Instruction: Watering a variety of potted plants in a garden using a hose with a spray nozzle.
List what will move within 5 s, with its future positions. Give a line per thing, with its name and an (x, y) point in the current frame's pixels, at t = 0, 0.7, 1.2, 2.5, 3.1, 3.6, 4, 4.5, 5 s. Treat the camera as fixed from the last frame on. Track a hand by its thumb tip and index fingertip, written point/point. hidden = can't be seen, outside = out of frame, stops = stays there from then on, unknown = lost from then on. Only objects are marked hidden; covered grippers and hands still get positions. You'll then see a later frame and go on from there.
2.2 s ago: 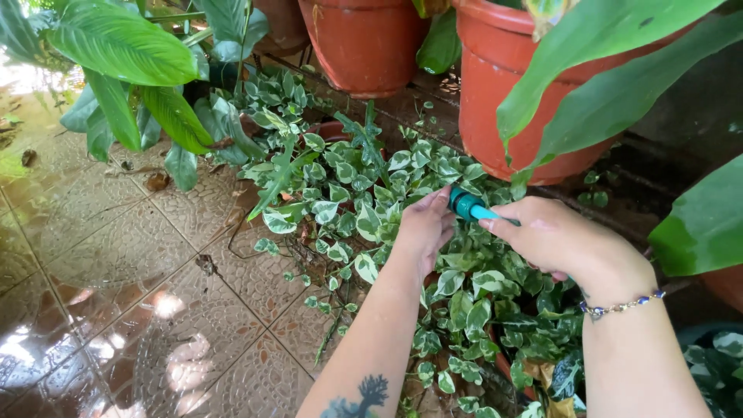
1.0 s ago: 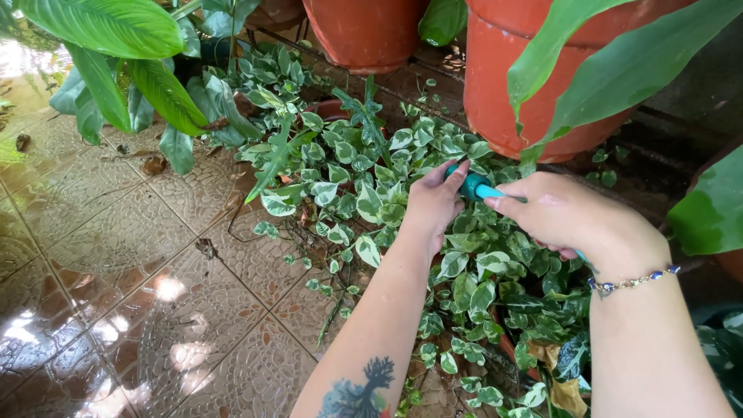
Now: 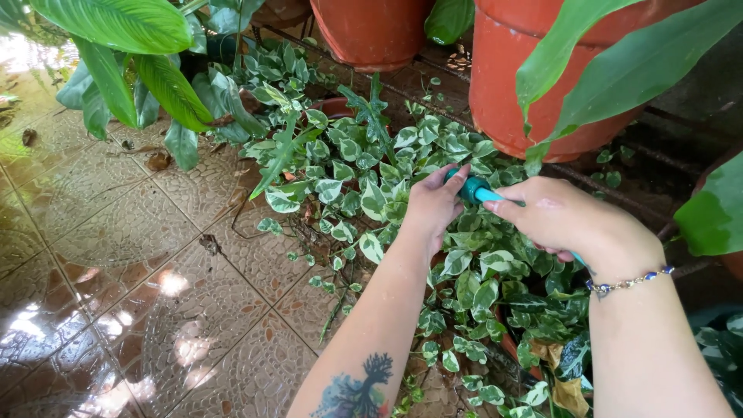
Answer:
teal garden hose with nozzle: (474, 190) (480, 197) (477, 187) (475, 178) (479, 174) (474, 183) (471, 193) (471, 193) (467, 189)
left hand: (464, 170)/(460, 163) (468, 170)/(461, 166) (466, 168)/(464, 162) (443, 182)/(449, 172) (446, 180)/(451, 169) (453, 168)/(458, 159) (449, 175)/(455, 166) (453, 174)/(458, 168) (439, 182)/(444, 173)
right hand: (491, 201)/(489, 198) (489, 201)/(509, 225) (488, 200)/(502, 229) (505, 197)/(487, 187) (506, 195)/(490, 188) (496, 200)/(483, 210) (496, 208)/(484, 197) (491, 206)/(485, 217) (497, 207)/(483, 203)

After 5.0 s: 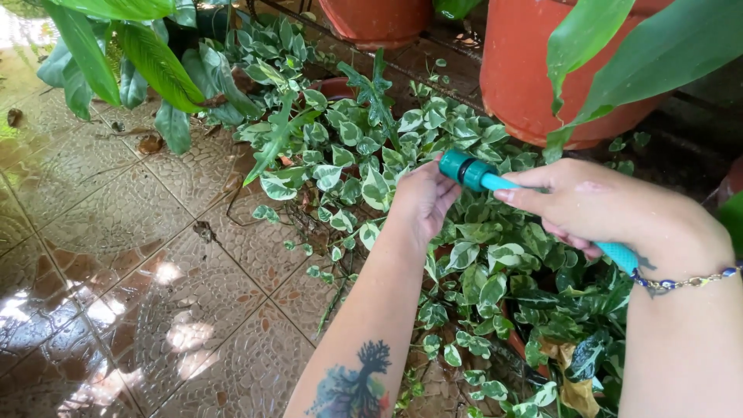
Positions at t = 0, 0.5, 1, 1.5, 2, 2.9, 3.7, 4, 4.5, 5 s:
teal garden hose with nozzle: (475, 174) (490, 160) (486, 165) (486, 162) (487, 160) (483, 161) (498, 158) (496, 159) (489, 163) (484, 162)
left hand: (443, 167)/(448, 158) (452, 165)/(455, 157) (456, 147)/(452, 139) (461, 151)/(465, 144) (454, 167)/(458, 155) (453, 156)/(456, 151) (459, 156)/(460, 153) (457, 159)/(461, 157) (461, 162)/(465, 159) (459, 164)/(458, 157)
right hand: (507, 194)/(491, 190) (523, 183)/(509, 164) (513, 186)/(498, 185) (502, 186)/(493, 138) (506, 186)/(495, 138) (501, 189)/(492, 136) (516, 182)/(502, 134) (517, 185)/(501, 140) (509, 188)/(495, 142) (503, 186)/(491, 146)

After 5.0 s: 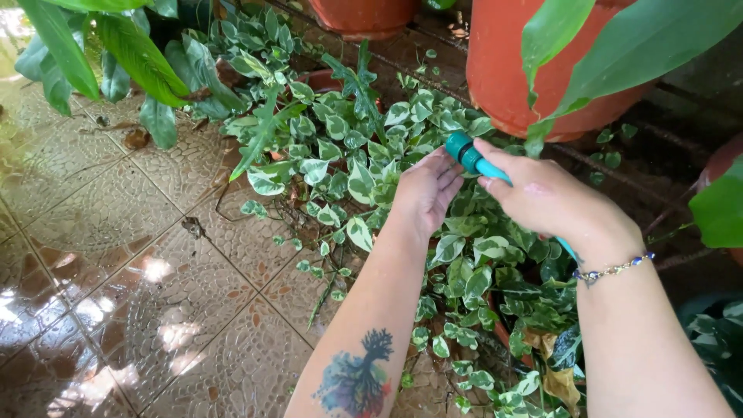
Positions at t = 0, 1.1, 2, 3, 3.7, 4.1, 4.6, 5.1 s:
teal garden hose with nozzle: (468, 154) (479, 245) (466, 195) (355, 47) (311, 72) (342, 70) (331, 44) (330, 64)
left hand: (446, 156)/(446, 149) (457, 273)/(464, 270) (453, 208)/(457, 212) (332, 139)/(331, 135) (317, 125)/(318, 120) (324, 135)/(325, 134) (360, 164)/(349, 160) (362, 163)/(351, 157)
right hand: (486, 178)/(476, 138) (512, 252)/(485, 222) (496, 207)/(479, 182) (372, 77)/(362, 47) (338, 109)/(333, 82) (355, 94)/(352, 66) (355, 76)/(346, 47) (353, 99)/(346, 71)

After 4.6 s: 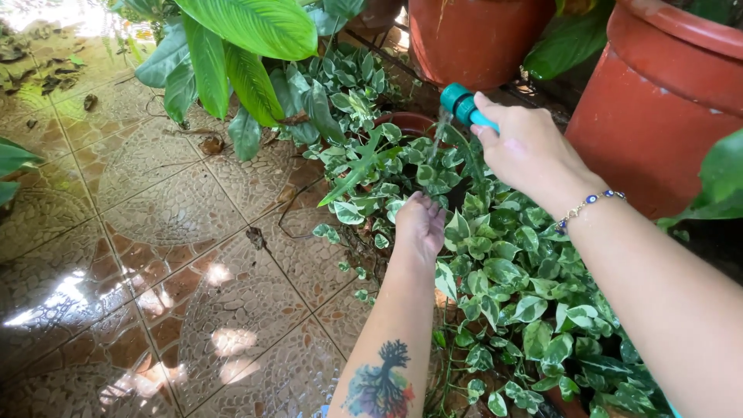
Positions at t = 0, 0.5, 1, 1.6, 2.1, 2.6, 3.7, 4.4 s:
teal garden hose with nozzle: (464, 107) (461, 123) (478, 116) (529, 126) (616, 191) (598, 201) (568, 211) (559, 213)
left hand: (432, 204)/(416, 197) (434, 203)/(420, 194) (436, 195)/(423, 190) (456, 186)/(446, 174) (509, 203)/(502, 191) (519, 207)/(512, 196) (562, 201)/(543, 187) (553, 203)/(547, 190)
right hand: (485, 138)/(473, 110) (481, 158)/(470, 130) (489, 158)/(478, 129) (546, 153)/(543, 117) (636, 218)/(633, 186) (621, 223)/(617, 191) (593, 230)/(584, 200) (583, 232)/(575, 203)

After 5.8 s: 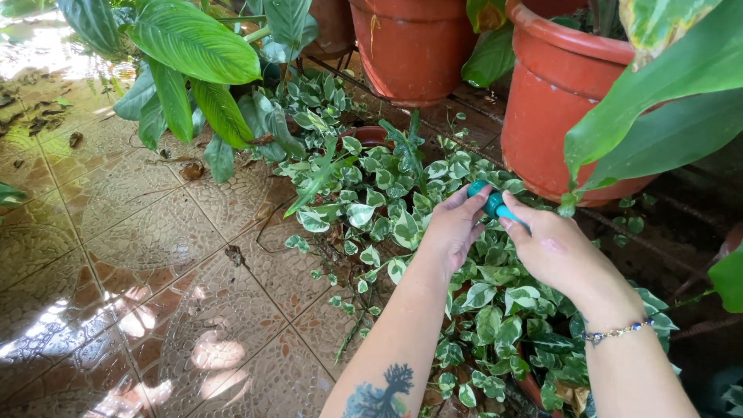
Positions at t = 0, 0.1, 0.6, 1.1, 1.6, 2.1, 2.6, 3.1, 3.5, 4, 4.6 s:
teal garden hose with nozzle: (493, 203) (493, 203) (492, 203) (491, 207) (485, 206) (484, 210) (482, 210) stops
left hand: (486, 195)/(486, 183) (486, 195)/(485, 184) (484, 196)/(483, 185) (484, 198)/(482, 189) (479, 198)/(480, 191) (481, 198)/(481, 193) (475, 200)/(467, 193) stops
right hand: (508, 217)/(505, 192) (508, 217)/(504, 192) (505, 220)/(503, 194) (506, 222)/(501, 196) (502, 224)/(496, 197) (500, 225)/(497, 199) (497, 227)/(492, 199) (495, 229)/(490, 200) stops

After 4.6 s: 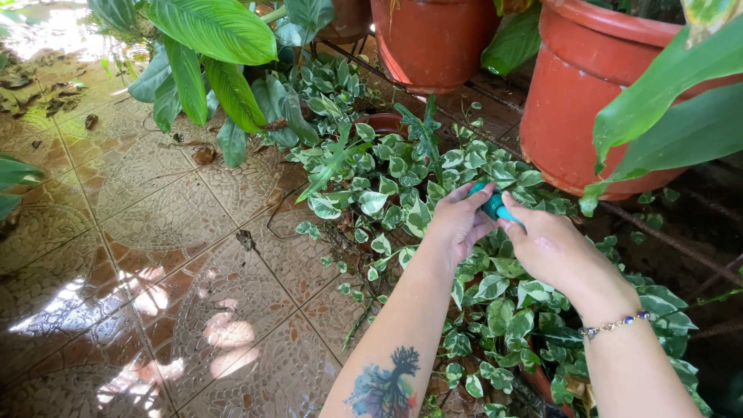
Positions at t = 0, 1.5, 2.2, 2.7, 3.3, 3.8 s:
teal garden hose with nozzle: (493, 204) (533, 190) (525, 191) (510, 194) (491, 196) (480, 198)
left hand: (489, 192)/(476, 184) (477, 191)/(475, 186) (481, 191)/(480, 185) (491, 196)/(498, 195) (475, 199)/(485, 197) (466, 193)/(476, 184)
right hand: (511, 221)/(503, 195) (554, 208)/(550, 179) (548, 211)/(540, 180) (535, 215)/(526, 181) (521, 222)/(508, 181) (507, 226)/(496, 188)

